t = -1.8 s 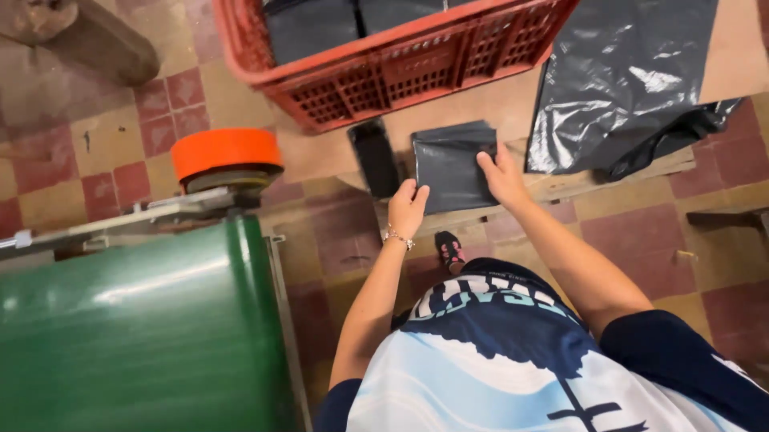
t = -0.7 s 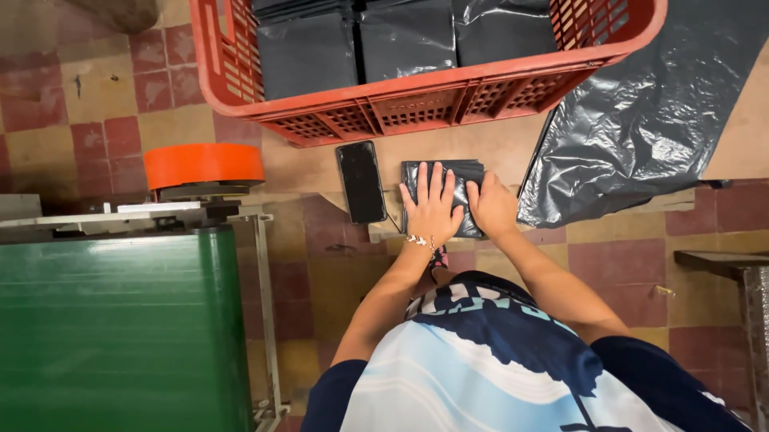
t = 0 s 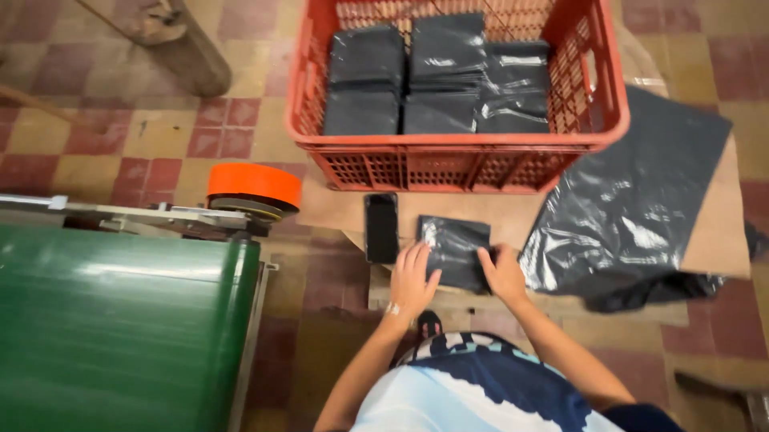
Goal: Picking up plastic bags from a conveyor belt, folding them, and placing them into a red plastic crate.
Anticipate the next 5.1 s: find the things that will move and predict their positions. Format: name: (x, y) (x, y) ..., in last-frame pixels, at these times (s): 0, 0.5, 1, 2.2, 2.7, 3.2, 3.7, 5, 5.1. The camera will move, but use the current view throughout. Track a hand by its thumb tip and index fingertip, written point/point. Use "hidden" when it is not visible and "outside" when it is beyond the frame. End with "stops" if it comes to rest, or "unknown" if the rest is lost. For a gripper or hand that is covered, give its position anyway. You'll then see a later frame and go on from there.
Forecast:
stack of folded black plastic bags: (455, 252) (439, 264) (439, 264) (439, 264) (439, 264) (439, 264) hidden hidden hidden
black plastic bag: hidden hidden outside outside (82, 430) (38, 425) (46, 405) (42, 397) (33, 407)
left hand: (438, 273)/(427, 247) (382, 399)/(374, 398) outside outside outside outside outside outside/(23, 425) outside
right hand: (481, 247)/(495, 249) (467, 243)/(484, 224) (386, 276)/(402, 252) outside/(186, 425) (225, 332)/(233, 303) (259, 314)/(272, 305) (65, 325)/(62, 345) (59, 338)/(32, 341) (79, 334)/(56, 342)

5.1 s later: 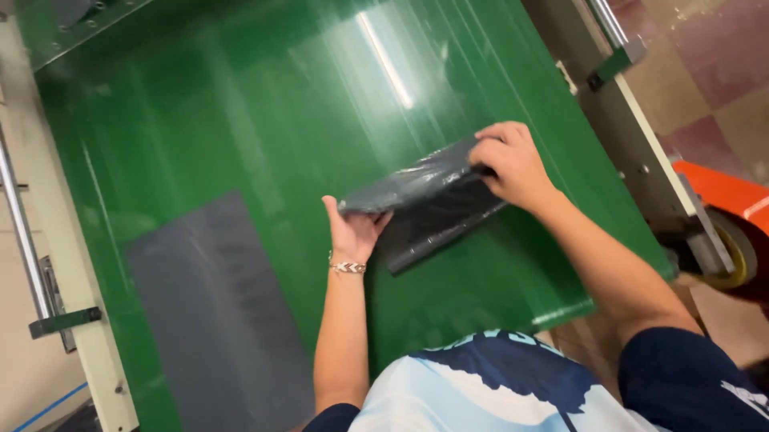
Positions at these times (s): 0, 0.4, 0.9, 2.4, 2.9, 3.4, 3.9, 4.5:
black plastic bag: (427, 202) (442, 200) (446, 208) (477, 204) stops
black plastic bag: (220, 322) (220, 322) (220, 322) (220, 322) (225, 312) (217, 293) (252, 249) (249, 256)
left hand: (326, 194)/(369, 187) (382, 224)/(359, 208) (434, 268)/(409, 228) (284, 377)/(282, 379) outside (69, 430)/(104, 406) (152, 280)/(139, 269) (173, 291)/(155, 277)
right hand: (482, 167)/(475, 161) (491, 218)/(488, 200) (458, 186)/(468, 144) (377, 369)/(352, 365) (303, 427)/(273, 431) (279, 316)/(284, 319) (248, 225)/(260, 217) (240, 211)/(246, 186)

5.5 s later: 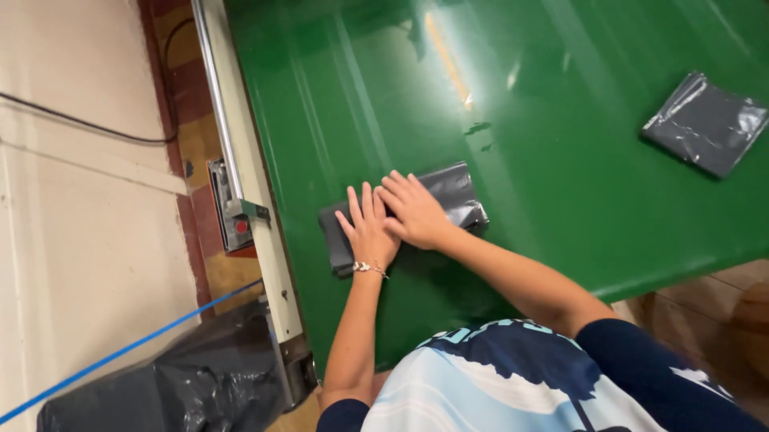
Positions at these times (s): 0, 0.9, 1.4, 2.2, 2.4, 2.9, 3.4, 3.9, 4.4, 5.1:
black plastic bag: (405, 217) (425, 218) (424, 211) (661, 119) (650, 123) (683, 140) (700, 255) outside outside outside
left hand: (397, 219)/(374, 194) (388, 201)/(405, 219) (421, 202)/(406, 198) (703, 85)/(669, 87) (689, 93)/(660, 93) (730, 115)/(732, 103) outside outside outside outside
right hand: (385, 223)/(383, 191) (447, 254)/(436, 253) (446, 228)/(442, 225) (744, 117)/(751, 112) (744, 119)/(749, 112) outside outside outside outside outside

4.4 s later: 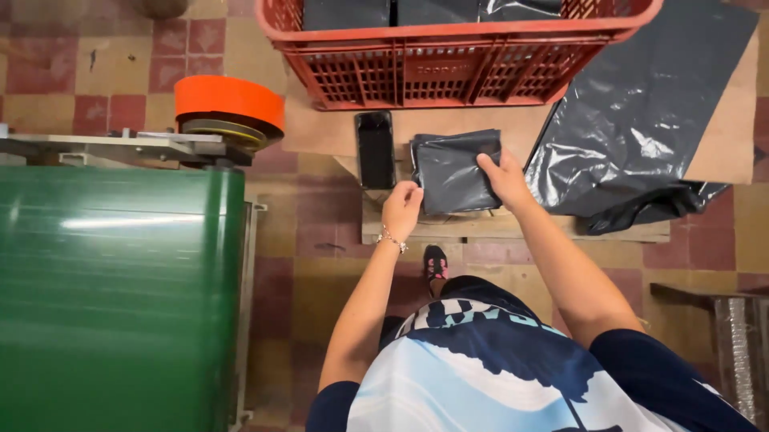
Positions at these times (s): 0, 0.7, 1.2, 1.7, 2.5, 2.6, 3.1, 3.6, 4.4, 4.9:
stack of folded black plastic bags: (454, 162) (448, 171) (457, 144) (462, 171) (454, 181) (449, 178) (454, 183) (453, 176) stops
black plastic bag: (457, 173) (447, 177) (465, 199) (459, 180) (452, 184) (447, 179) stops
black plastic bag: hidden hidden hidden hidden hidden hidden hidden hidden outside (83, 377)
left hand: (421, 187)/(417, 185) (420, 160)/(407, 157) (438, 172)/(433, 158) (456, 152)/(424, 129) (452, 157)/(420, 137) (441, 153)/(410, 142) (445, 159)/(425, 151) (379, 316)/(379, 312) outside outside
right hand: (478, 153)/(481, 150) (471, 158)/(479, 150) (486, 180)/(496, 156) (476, 161)/(492, 154) (469, 165)/(487, 162) (469, 164)/(485, 162) (473, 167)/(488, 164) (436, 201)/(441, 187) (248, 406)/(240, 400) (197, 305)/(205, 269)

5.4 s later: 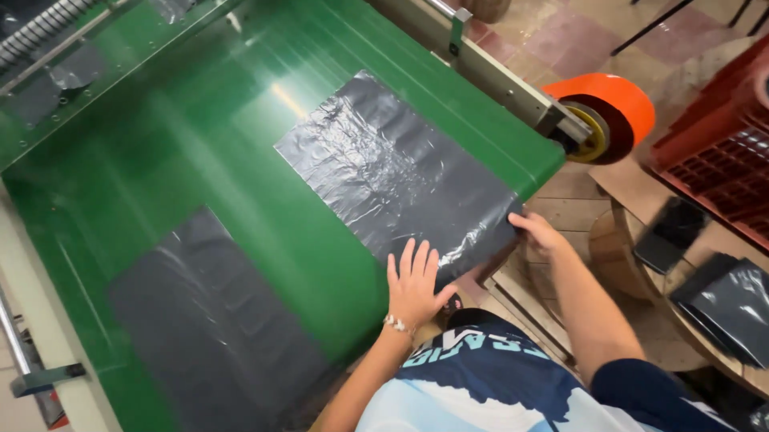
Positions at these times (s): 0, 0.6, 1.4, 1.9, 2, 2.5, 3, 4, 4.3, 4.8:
black plastic bag: (399, 178) (364, 145) (363, 156) (367, 149) (370, 152) (379, 139) (374, 160) (400, 158) (388, 161) (392, 167)
left hand: (459, 285)/(435, 252) (305, 172)/(342, 169) (310, 167)/(292, 166) (287, 180)/(319, 164) (292, 184)/(319, 173) (363, 171)/(338, 152) (380, 208)/(358, 190) (369, 163)/(364, 172) (357, 195)/(342, 201) outside
right hand: (503, 212)/(514, 214) (403, 97)/(386, 113) (361, 108)/(357, 88) (410, 124)/(405, 116) (425, 136)/(416, 129) (382, 151)/(371, 138) (393, 145)/(381, 118) (424, 161)/(417, 161) (424, 181)/(423, 174) (351, 367)/(306, 390)

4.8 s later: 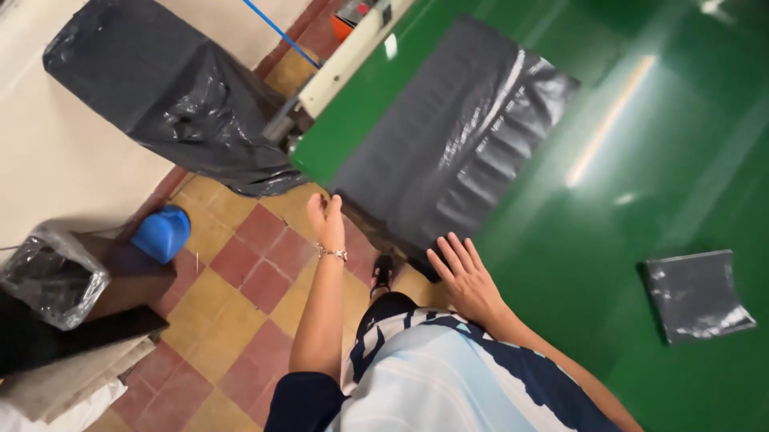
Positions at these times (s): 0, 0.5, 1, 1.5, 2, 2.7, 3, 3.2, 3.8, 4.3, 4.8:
black plastic bag: (451, 144) (450, 152) (489, 123) (483, 140) (481, 133) (457, 151) (455, 152) (450, 146) (454, 161) (452, 148) (625, 244)
left hand: (340, 192)/(323, 190) (341, 173)/(341, 177) (454, 58)/(456, 52) (443, 68)/(453, 53) (477, 88)/(486, 93) (439, 106)/(438, 71) (441, 140)/(455, 99) (411, 140)/(425, 108) (452, 110)/(444, 141) (470, 131)/(467, 118) (678, 248)/(667, 232)
right hand: (448, 287)/(429, 253) (431, 255)/(431, 243) (562, 108)/(559, 113) (560, 118)/(578, 121) (552, 92)/(564, 87) (474, 155)/(489, 144) (448, 139)/(482, 109) (479, 149)/(519, 122) (457, 176)/(450, 176) (467, 172)/(465, 170) (716, 313)/(768, 329)

